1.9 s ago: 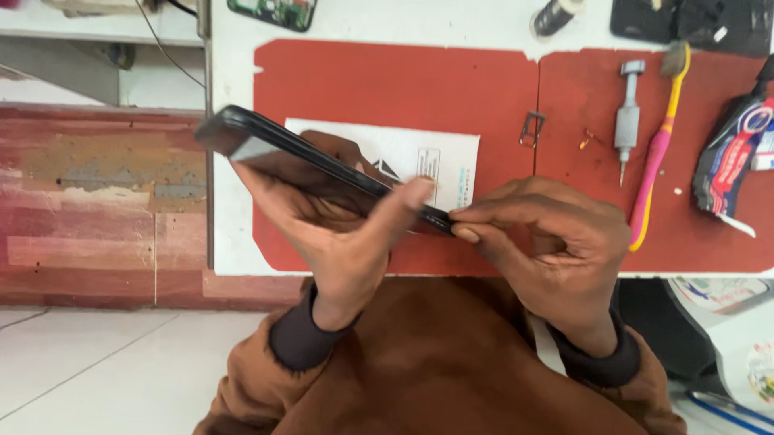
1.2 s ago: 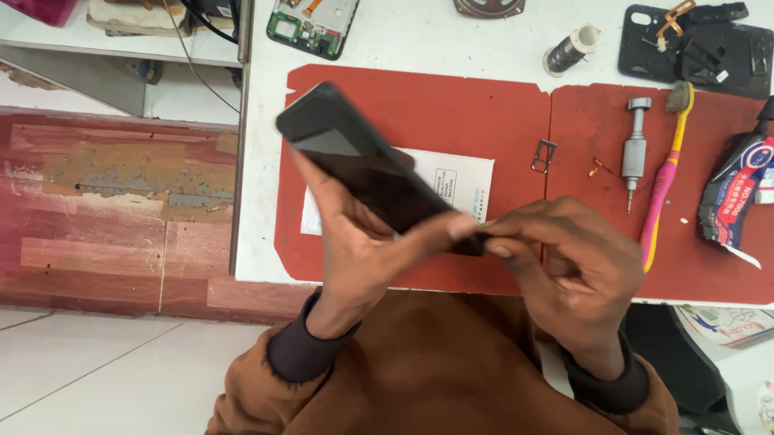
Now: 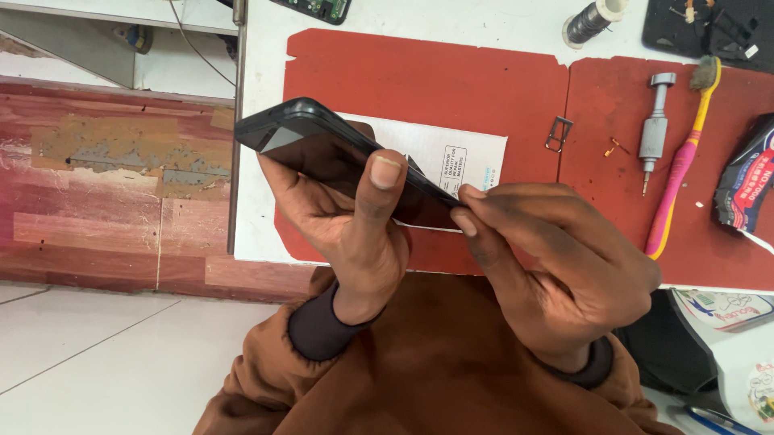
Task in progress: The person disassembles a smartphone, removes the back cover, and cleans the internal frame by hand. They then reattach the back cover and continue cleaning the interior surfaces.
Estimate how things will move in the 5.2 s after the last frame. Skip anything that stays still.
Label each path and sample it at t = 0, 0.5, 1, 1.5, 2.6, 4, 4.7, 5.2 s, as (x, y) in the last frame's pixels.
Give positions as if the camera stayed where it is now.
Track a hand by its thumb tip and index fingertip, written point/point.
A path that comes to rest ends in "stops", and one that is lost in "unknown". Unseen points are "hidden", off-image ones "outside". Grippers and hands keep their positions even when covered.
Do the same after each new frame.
black smartphone body: (341, 162) (346, 171) (383, 170) (399, 160) (378, 135) (379, 161) (400, 195) (403, 188)
black phone back cover: (353, 140) (376, 147) (443, 159) (440, 152) (458, 124) (571, 91) (522, 107) (519, 109)
small black pry tool: (460, 204) (468, 205) (476, 206) (475, 206) (515, 157) (625, 149) (580, 156) (575, 155)
white printed packet: (435, 163) (435, 163) (435, 163) (435, 163) (328, 140) (449, 137) stops
left hand: (383, 160)/(318, 131) (388, 175)/(306, 142) (451, 199)/(335, 119) (482, 223)/(296, 90) (400, 184)/(400, 92) (338, 125)/(385, 43) (415, 173)/(376, 89) (417, 161)/(379, 94)
right hand: (467, 204)/(485, 191) (464, 201)/(477, 220) (487, 212)/(502, 193) (493, 203)/(504, 185) (531, 151)/(539, 130) (614, 157)/(635, 146) (573, 158)/(592, 145) (571, 157)/(588, 145)

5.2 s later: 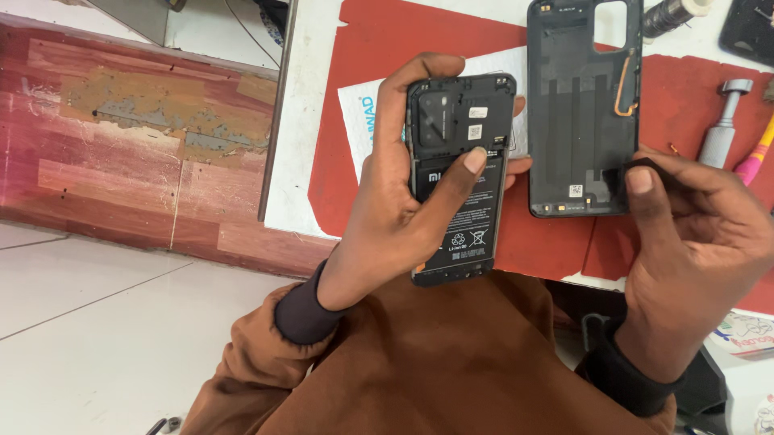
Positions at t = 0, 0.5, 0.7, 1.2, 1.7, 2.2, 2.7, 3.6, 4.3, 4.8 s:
black smartphone body: (461, 179) (464, 175) (445, 181) (437, 170) (471, 57) (760, 49) outside outside hidden hidden
black phone back cover: (584, 109) (606, 101) (640, 109) (508, 140) (542, 115) outside outside outside outside outside
small black pry tool: (639, 164) (663, 159) (703, 179) (576, 200) (621, 215) (614, 217) (659, 218) hidden hidden hidden
spool of dark wire: (672, 14) (672, 14) (672, 14) (672, 14) (672, 14) (672, 14) (672, 14) outside hidden hidden
left hand: (480, 151)/(450, 76) (488, 144)/(451, 61) (455, 134)/(408, 42) (478, 119)/(429, 12) (534, 37)/outside outside outside outside outside outside
right hand: (635, 166)/(654, 155) (654, 164)/(678, 153) (693, 185)/(714, 175) (588, 202)/(593, 190) (627, 224)/(626, 208) (621, 226)/(614, 212) (666, 233)/(656, 217) outside outside outside

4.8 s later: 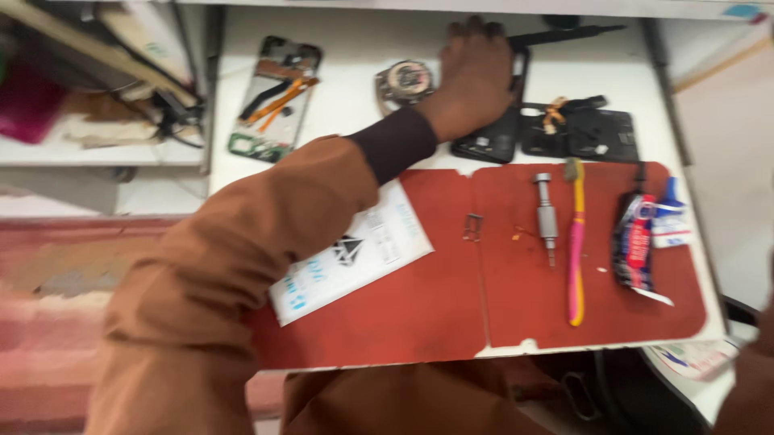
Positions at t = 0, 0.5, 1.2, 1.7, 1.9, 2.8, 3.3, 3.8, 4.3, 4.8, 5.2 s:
black phone back cover: (496, 115) (466, 115) stops
long orange flex cable: (279, 101) (281, 103) (282, 104) (289, 85) (306, 98) (380, 155) stops
short orange flex cable: (273, 115) (273, 115) (273, 115) (273, 115) (273, 115) (273, 115) (273, 115) (273, 115) (293, 104) (317, 131) (337, 154)
tiny black camera module: (288, 111) (288, 111) (288, 111) (288, 111) hidden hidden (367, 143) stops
left hand: (513, 89)/(492, 25) (344, 135)/(338, 108) (258, 123)/(256, 111) (253, 112)/(260, 87) (284, 120)/(294, 101) (279, 118)/(274, 122) (363, 146)/(360, 141) (263, 117)/(255, 107) (283, 107)/(273, 102) (279, 106)/(284, 95) (350, 120)/(340, 108)
right hand: (705, 210)/(708, 203) (669, 243)/(664, 236) (656, 240)/(637, 250) (655, 241)/(650, 262) (655, 241)/(650, 270) (659, 252)/(663, 260) (655, 251)/(660, 258) (657, 251)/(665, 249) (653, 242)/(659, 236) (654, 243)/(655, 236) (658, 246)/(657, 240)

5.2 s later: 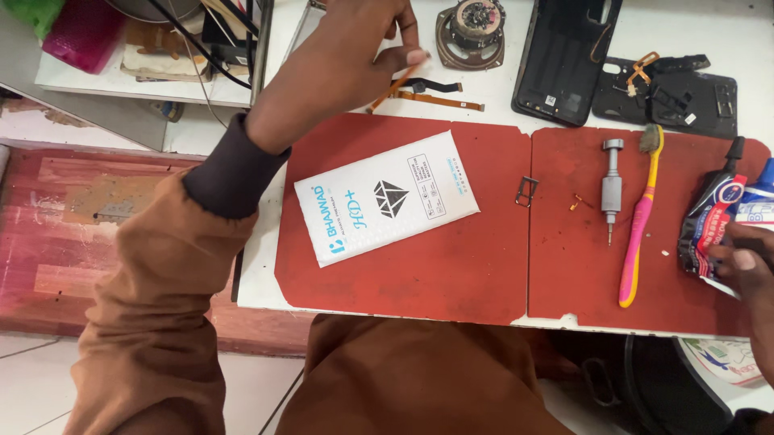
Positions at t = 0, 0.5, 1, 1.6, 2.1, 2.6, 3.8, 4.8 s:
bare metal phone frame: (308, 24) (338, 34) (362, 42) (413, 59) (551, 244) (534, 238) (526, 234) (523, 233)
small black pry tool: hidden hidden hidden hidden (601, 158) (583, 145) (557, 144) (559, 143)
left hand: (410, 53)/(402, 37) (351, 41)/(337, 3) (326, 17)/(315, 15) (339, 125)/(374, 76) (522, 292)/(519, 247) (507, 251)/(517, 232) (507, 256)/(511, 240) (512, 255)/(507, 255)
right hand: (734, 248)/(731, 241) (758, 266)/(742, 243) (664, 249)/(663, 230) (566, 286)/(569, 271) (581, 242)/(623, 139) (587, 242)/(591, 149) (571, 223)/(571, 134) (564, 222)/(574, 133)

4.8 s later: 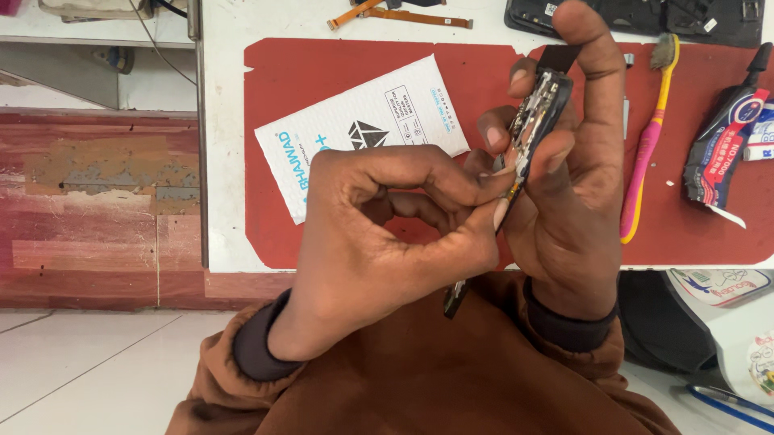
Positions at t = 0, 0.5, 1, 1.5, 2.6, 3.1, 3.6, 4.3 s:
bare metal phone frame: (514, 181) (533, 184) (525, 181) (526, 188) (513, 184) (520, 183) (510, 184) (497, 197)
small black pry tool: (558, 58) (557, 51) (542, 55) (550, 57) (544, 59) (551, 56) (541, 59) (524, 67)
left hand: (501, 208)/(495, 208) (507, 231)/(507, 208) (508, 235)/(489, 235) (507, 220)/(503, 216) (499, 223)/(486, 222) (499, 223)/(490, 217) (497, 220)/(487, 216) (481, 224)/(460, 228)
right hand: (563, 161)/(576, 45) (606, 152)/(570, 53) (595, 161)/(557, 52) (592, 167)/(568, 52) (565, 175)/(561, 48) (576, 166)/(566, 37) (562, 181)/(557, 38) (548, 184)/(537, 46)

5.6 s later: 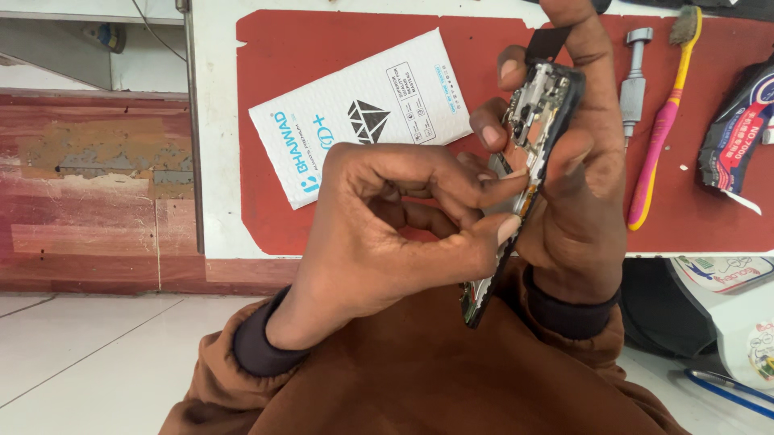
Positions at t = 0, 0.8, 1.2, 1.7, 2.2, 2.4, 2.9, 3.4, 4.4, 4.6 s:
bare metal phone frame: (522, 191) (447, 184) (432, 187) (418, 184) (401, 174) (395, 174) (397, 158) (405, 161) stops
small black pry tool: (547, 43) (494, 76) (468, 92) (479, 124) (439, 145) (386, 159) (357, 167) (351, 173) stops
left hand: (499, 226)/(483, 221) (377, 159)/(422, 40) (287, 147)/(448, 107) (318, 122)/(407, 96) (301, 124)/(390, 98) (305, 119)/(395, 112) (342, 124)/(377, 146) (339, 122)/(373, 151) (342, 135)/(371, 154) (341, 135)/(370, 155)
right hand: (586, 162)/(559, 31) (491, 114)/(509, 40) (479, 96)/(507, 48) (477, 127)/(493, 92) (433, 154)/(450, 134) (401, 169)/(407, 143) (368, 178)/(378, 154) (359, 183)/(365, 163) stops

